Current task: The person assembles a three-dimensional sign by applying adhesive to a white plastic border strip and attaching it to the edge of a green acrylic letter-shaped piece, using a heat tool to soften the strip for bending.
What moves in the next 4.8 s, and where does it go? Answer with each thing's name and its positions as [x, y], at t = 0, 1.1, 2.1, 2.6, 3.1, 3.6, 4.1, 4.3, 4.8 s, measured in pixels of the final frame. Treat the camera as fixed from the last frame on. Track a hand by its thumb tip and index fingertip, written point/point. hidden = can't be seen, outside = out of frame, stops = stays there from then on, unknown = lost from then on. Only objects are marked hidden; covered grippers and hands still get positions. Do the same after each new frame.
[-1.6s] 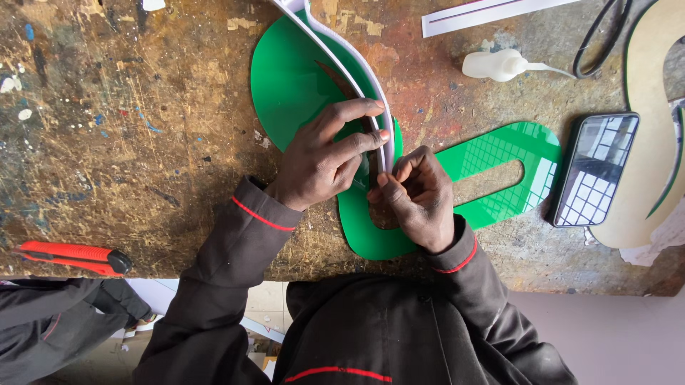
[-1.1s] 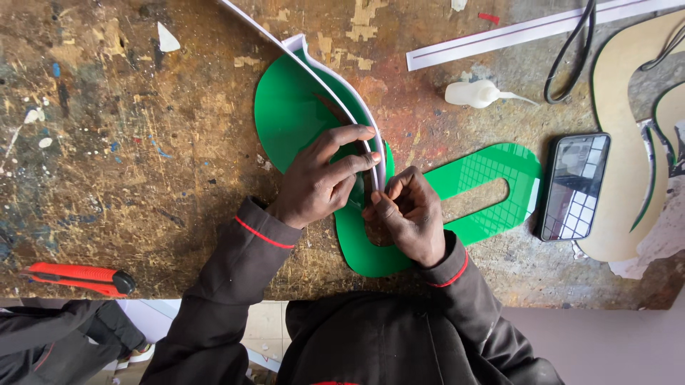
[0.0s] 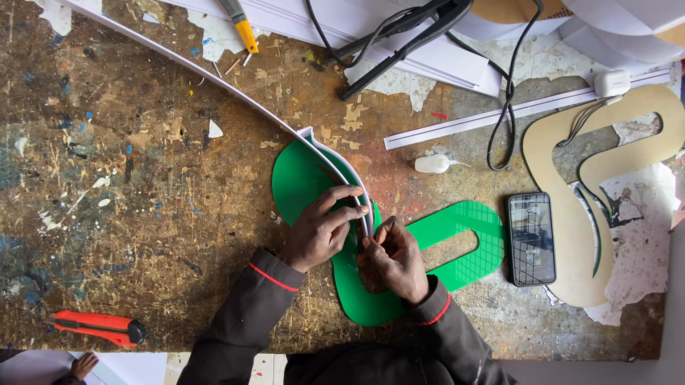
long white plastic border strip: [300, 137] [299, 138] [305, 143] [310, 150] [313, 156] [312, 149] [309, 137] stops
left hand: [347, 214]/[365, 215] [347, 213]/[366, 214] [370, 229]/[369, 215] [371, 227]/[371, 217] [378, 223]/[376, 215] [356, 213]/[378, 214] [357, 205]/[378, 206] [348, 189]/[369, 177] [337, 164]/[347, 160]
right hand: [364, 240]/[374, 242] [364, 240]/[374, 242] [362, 242]/[370, 241] [363, 241]/[371, 240] [373, 239]/[381, 239] [374, 237]/[382, 236] [374, 228]/[381, 230] stops

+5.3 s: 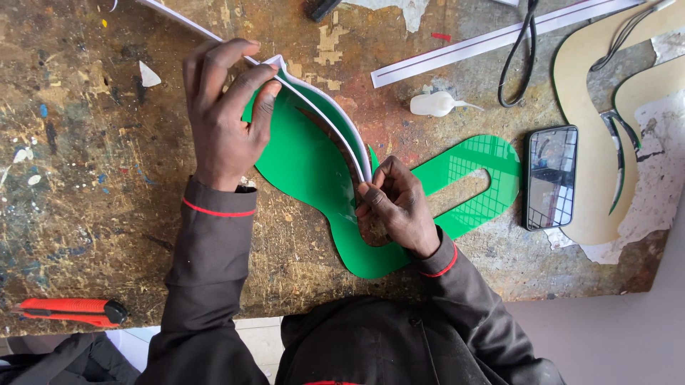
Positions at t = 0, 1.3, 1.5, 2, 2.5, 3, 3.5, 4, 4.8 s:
left hand: [273, 78]/[275, 67] [321, 115]/[320, 109] [321, 115]/[320, 111] [325, 123]/[318, 113] [325, 122]/[320, 115] [335, 131]/[334, 127] stops

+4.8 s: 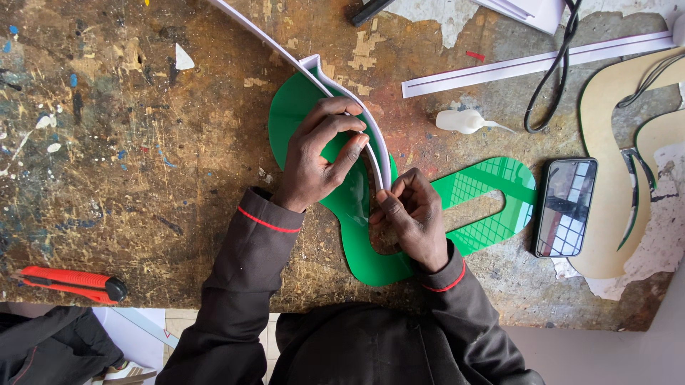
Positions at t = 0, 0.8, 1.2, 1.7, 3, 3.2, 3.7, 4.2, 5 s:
small white glue bottle: [460, 121] [460, 121] [460, 121] [460, 121] [460, 121] [460, 121] [490, 152] [448, 148] [400, 158]
left hand: [364, 134]/[364, 129] [364, 134]/[363, 130] [365, 135]/[364, 130] [364, 135]/[367, 130] [364, 135]/[365, 131] [363, 135]/[364, 130] [352, 128]/[366, 126] [345, 128]/[363, 118] [340, 126]/[361, 118]
right hand: [378, 193]/[388, 197] [379, 194]/[387, 198] [379, 193]/[388, 198] [380, 195]/[388, 197] [471, 148]/[513, 140] [450, 133]/[494, 99] [466, 154]/[512, 134] [426, 158]/[450, 130] [403, 165]/[397, 156]

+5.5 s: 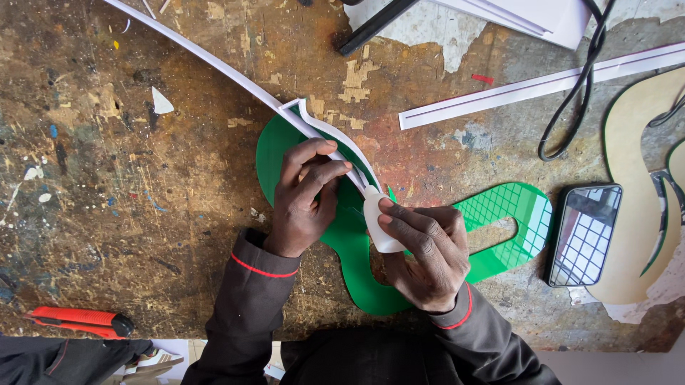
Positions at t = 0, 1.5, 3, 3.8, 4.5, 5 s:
small white glue bottle: [382, 221] [391, 220] [406, 239] [410, 249] [408, 254] [446, 274]
right hand: [380, 227]/[379, 222] [388, 226]/[388, 222] [414, 252]/[401, 242] [417, 260]/[406, 249] [420, 266]/[403, 254] [430, 282]/[452, 267]

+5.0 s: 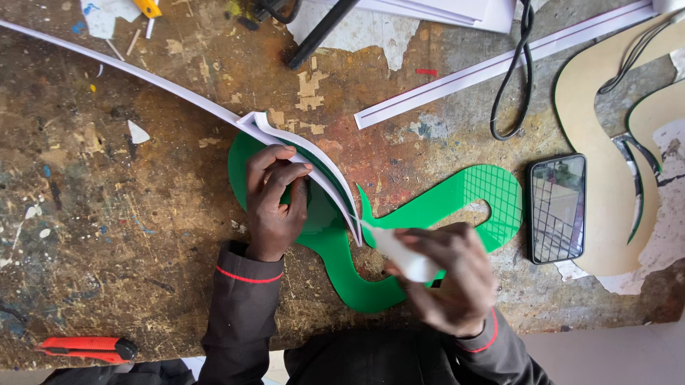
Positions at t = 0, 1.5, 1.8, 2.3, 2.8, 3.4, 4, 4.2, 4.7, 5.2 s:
green acrylic letter piece: [333, 244] [333, 244] [333, 244] [333, 244] [333, 244] [328, 240] [329, 241] [329, 241] [314, 252] [314, 252]
long white plastic border strip: [242, 125] [238, 140] [239, 139] [240, 135] [236, 136] [220, 149] [218, 160] [219, 160] [227, 142] [229, 142]
small white glue bottle: [405, 255] [448, 135] stops
left hand: [295, 171]/[308, 168] [299, 177]/[305, 176] [298, 178]/[305, 178] [297, 178]/[304, 170] [244, 143]/[214, 107] [246, 149]/[219, 146] [279, 164]/[251, 150] [276, 164]/[253, 151] [303, 172]/[283, 156] [287, 162]/[274, 161]
right hand: [391, 265]/[408, 247] [402, 203]/[411, 201] [329, 214]/[347, 193] [330, 211]/[345, 183] [329, 213]/[340, 195] [332, 208]/[345, 182] [330, 210]/[344, 184] [332, 209]/[345, 183] [337, 230]/[353, 200] [334, 227]/[347, 203]

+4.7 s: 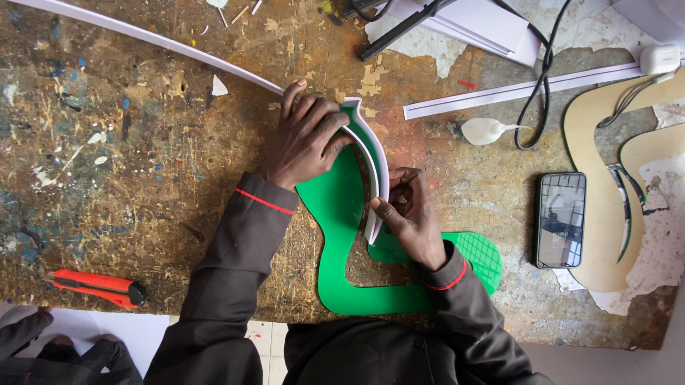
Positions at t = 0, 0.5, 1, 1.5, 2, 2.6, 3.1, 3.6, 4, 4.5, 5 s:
left hand: [360, 138]/[347, 121] [347, 127]/[338, 124] [345, 127]/[335, 125] [340, 130]/[332, 126] [341, 128]/[333, 127] [339, 127]/[329, 129] [336, 129]/[326, 134] stops

